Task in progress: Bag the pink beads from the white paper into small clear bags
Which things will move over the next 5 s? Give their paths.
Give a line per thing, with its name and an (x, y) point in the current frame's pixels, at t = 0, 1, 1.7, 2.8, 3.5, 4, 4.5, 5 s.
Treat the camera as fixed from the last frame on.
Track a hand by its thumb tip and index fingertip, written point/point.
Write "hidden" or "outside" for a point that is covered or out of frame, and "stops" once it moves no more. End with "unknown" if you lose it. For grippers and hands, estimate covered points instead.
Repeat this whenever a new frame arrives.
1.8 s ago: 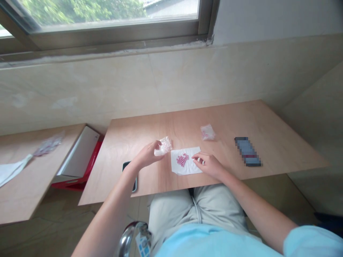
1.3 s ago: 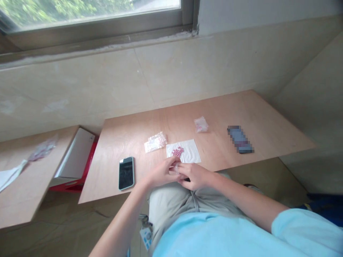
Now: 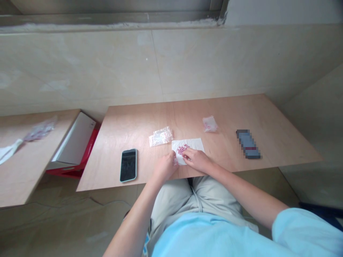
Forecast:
left hand: (175, 163)/(175, 159) (179, 161)/(178, 156) (182, 158)/(180, 154) (183, 159)/(181, 154) (184, 152)/(182, 151) (184, 152)/(181, 152) (191, 160)/(188, 157) (189, 156)/(187, 154)
right hand: (186, 158)/(184, 158) (187, 149)/(187, 151) (192, 152)/(189, 149) (187, 148)/(186, 150) (191, 150)/(190, 149) (191, 150)/(191, 151) (191, 146)/(190, 147) (194, 148)/(192, 146)

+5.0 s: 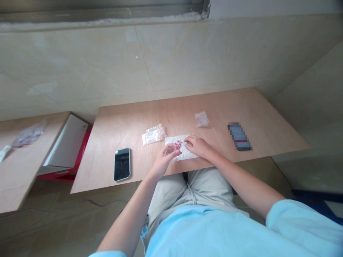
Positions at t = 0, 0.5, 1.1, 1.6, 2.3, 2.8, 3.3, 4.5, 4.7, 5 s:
left hand: (180, 152)/(178, 149) (178, 151)/(177, 149) (180, 153)/(179, 151) (179, 151)/(178, 149) (173, 146)/(172, 146) (173, 147)/(172, 146) (176, 149)/(175, 149) (174, 148)/(174, 146) stops

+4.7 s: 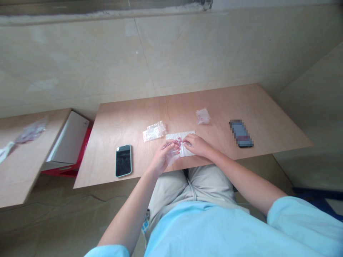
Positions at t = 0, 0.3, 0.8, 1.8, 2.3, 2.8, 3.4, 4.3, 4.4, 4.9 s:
left hand: (175, 145)/(175, 144) (173, 143)/(173, 143) (174, 144)/(174, 144) (179, 148)/(177, 148) (176, 144)/(174, 145) (175, 144)/(174, 145) (175, 145)/(174, 145) (184, 152)/(182, 149) (184, 151)/(183, 149) (178, 146)/(180, 143)

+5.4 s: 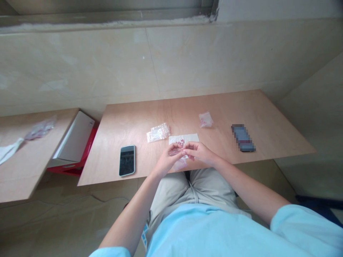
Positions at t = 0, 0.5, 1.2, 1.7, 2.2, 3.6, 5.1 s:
small clear zip bag: (181, 161) (185, 153) (184, 152) (185, 148) (186, 151) (186, 153) (185, 155)
left hand: (185, 153)/(183, 150) (185, 151)/(184, 150) (183, 151)/(183, 150) (179, 146)/(179, 146) (182, 148)/(181, 149) (183, 149)/(182, 150) (185, 150)/(183, 151)
right hand: (184, 152)/(185, 152) (188, 150)/(188, 151) (189, 149)/(188, 150) (192, 143)/(191, 144) (187, 150)/(186, 146) (187, 149)/(187, 150) (188, 149)/(187, 150)

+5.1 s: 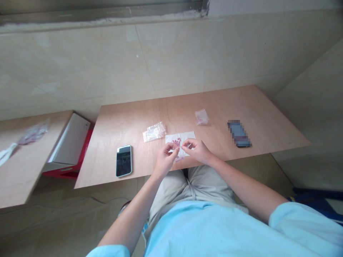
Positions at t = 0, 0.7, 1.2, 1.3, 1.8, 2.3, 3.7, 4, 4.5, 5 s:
small clear zip bag: (181, 153) (180, 153) (180, 153) (180, 152) (177, 148) (178, 149) (199, 116) stops
small clear zip bag: hidden hidden hidden hidden hidden hidden hidden (151, 136) (154, 131) (170, 156)
left hand: (180, 148)/(178, 149) (178, 147)/(178, 148) (179, 148)/(179, 148) (179, 148)/(179, 148) (174, 144)/(176, 144) (175, 146)/(175, 146) (169, 143)/(170, 143) (156, 137)/(154, 135) (157, 137)/(155, 127) (173, 161)/(178, 150)
right hand: (183, 147)/(183, 148) (182, 147)/(182, 147) (182, 147)/(182, 149) (182, 147)/(182, 148) (184, 144)/(184, 145) (181, 145)/(184, 147) (201, 116)/(204, 112) (204, 114)/(207, 111) (195, 134)/(194, 134) (180, 166)/(171, 160)

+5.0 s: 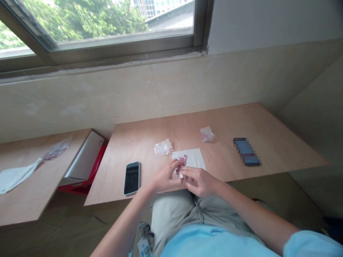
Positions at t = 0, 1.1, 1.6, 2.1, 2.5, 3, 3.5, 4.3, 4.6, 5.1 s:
left hand: (182, 179)/(186, 168) (174, 169)/(174, 166) (179, 169)/(178, 165) (179, 168)/(178, 164) (181, 166)/(180, 164) (181, 166)/(179, 164) (181, 166)/(179, 164) stops
right hand: (188, 185)/(180, 178) (190, 160)/(186, 158) (190, 160)/(189, 158) (192, 161)/(192, 161) (183, 159)/(181, 158) (190, 159)/(186, 156) (190, 160)/(188, 157) (185, 158)/(183, 159) (191, 158)/(185, 154) (191, 158)/(187, 154)

